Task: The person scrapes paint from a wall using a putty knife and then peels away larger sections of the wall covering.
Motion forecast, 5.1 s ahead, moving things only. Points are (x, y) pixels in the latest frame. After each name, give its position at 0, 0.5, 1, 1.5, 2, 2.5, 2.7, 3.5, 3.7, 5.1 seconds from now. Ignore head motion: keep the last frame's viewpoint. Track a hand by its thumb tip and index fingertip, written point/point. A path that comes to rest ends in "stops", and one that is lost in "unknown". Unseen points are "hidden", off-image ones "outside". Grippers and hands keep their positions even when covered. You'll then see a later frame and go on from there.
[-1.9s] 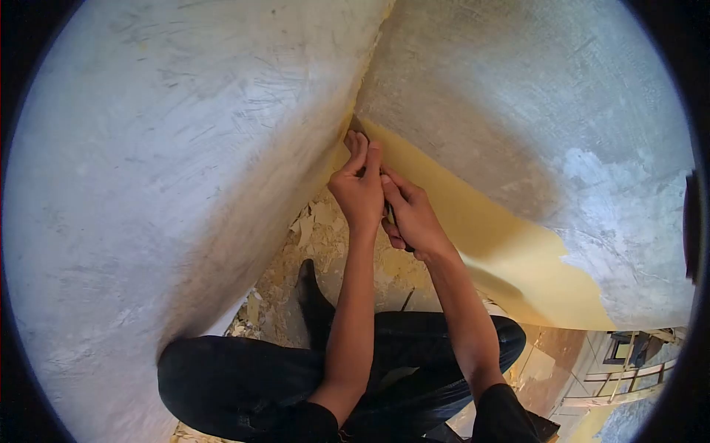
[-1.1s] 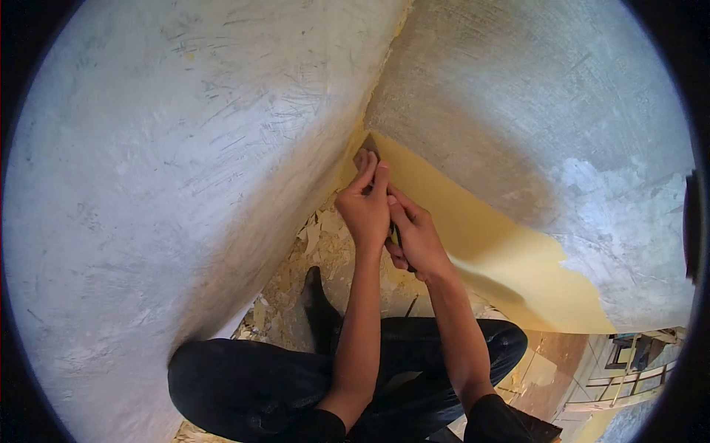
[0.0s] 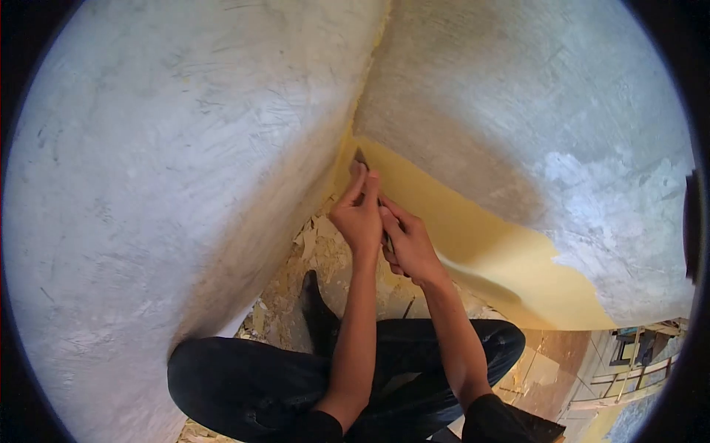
putty knife with black and yellow handle: (380, 210) (374, 206) (390, 186) (402, 194) (369, 192) (371, 191) (380, 191) (382, 191) (388, 193) (376, 213)
left hand: (364, 166)/(353, 159) (369, 174)/(359, 164) (330, 180)/(329, 166) (325, 183)/(324, 168) (326, 185)/(329, 170) stops
right hand: (382, 209)/(373, 195) (376, 212)/(372, 196) (384, 206)/(394, 188) (389, 212)/(402, 194) (374, 210)/(383, 188) (377, 213)/(383, 189) (375, 208)/(384, 186) (375, 205)/(386, 184) (373, 213)/(385, 190) (380, 232)/(388, 210)

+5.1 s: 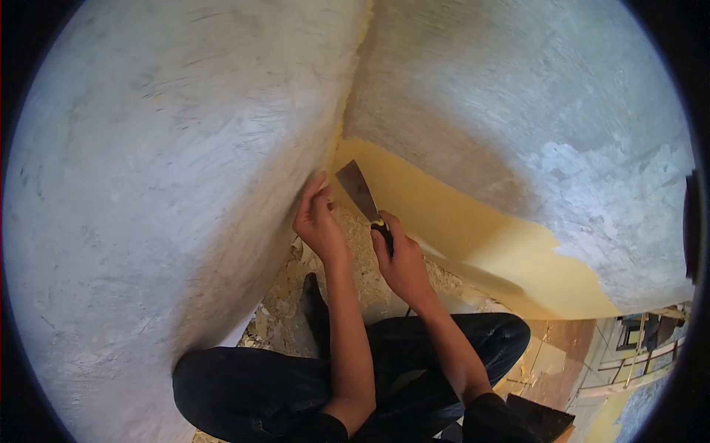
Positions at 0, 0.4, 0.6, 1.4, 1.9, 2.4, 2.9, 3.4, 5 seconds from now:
putty knife with black and yellow handle: (372, 213) (414, 249) (406, 263) (516, 268) (506, 263) (504, 257) (509, 256) (524, 254) (511, 251)
left hand: (323, 190)/(320, 174) (341, 192)/(334, 172) (353, 197)/(347, 175) (537, 236)/(552, 217) (513, 247)/(505, 226) (507, 244)/(502, 238) (510, 230)/(501, 222) (525, 227)/(516, 205) (508, 217)/(496, 194)
right hand: (376, 232)/(383, 209) (416, 270)/(418, 252) (414, 280)/(416, 261) (515, 281)/(505, 260) (496, 267)/(489, 257) (501, 261)/(491, 257) (503, 277)/(503, 259) (563, 344)/(563, 336) (536, 423)/(557, 415)

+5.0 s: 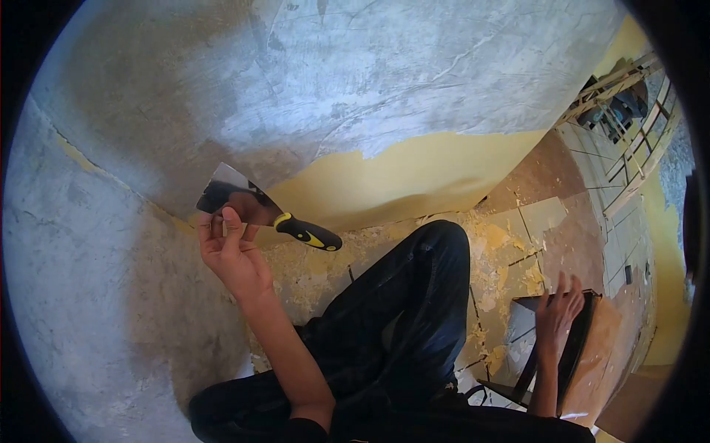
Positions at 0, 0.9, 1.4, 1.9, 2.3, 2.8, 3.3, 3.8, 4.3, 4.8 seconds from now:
putty knife with black and yellow handle: (272, 216) (353, 226) (332, 164) outside hidden hidden hidden hidden (356, 411) outside
low wooden stool with black legs: (555, 357) (560, 346) hidden hidden hidden (557, 339) (533, 358) (506, 376) (492, 340) (504, 337)
left hand: (229, 209)/(217, 203) (294, 194)/(262, 175) unknown
right hand: (549, 296)/(564, 275) (577, 326)/(599, 300) unknown

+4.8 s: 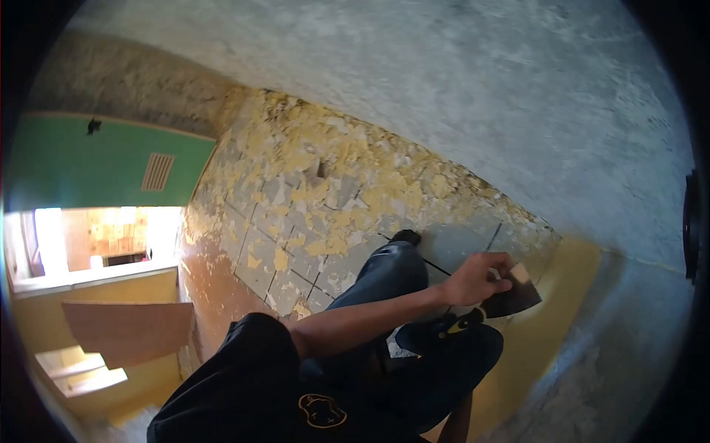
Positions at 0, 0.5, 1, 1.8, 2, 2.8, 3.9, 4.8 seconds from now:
putty knife with black and yellow handle: (486, 309) (433, 355) (421, 408) (496, 420) (507, 412) (514, 402) stops
low wooden stool with black legs: (388, 354) (384, 372) stops
left hand: (507, 285)/(507, 274) (450, 330)/(453, 316) (436, 386)/(441, 374) (517, 413)/(531, 397) (515, 414)/(529, 396) (524, 405)/(530, 393) (523, 405)/(534, 393) (517, 406)/(530, 393)
right hand: (513, 354)/(521, 344) (510, 371)/(520, 360) (442, 427)/(467, 415) (482, 430)/(499, 415) (504, 421)/(512, 408) (511, 410)/(517, 401) (509, 407)/(520, 400) (505, 407)/(517, 402)

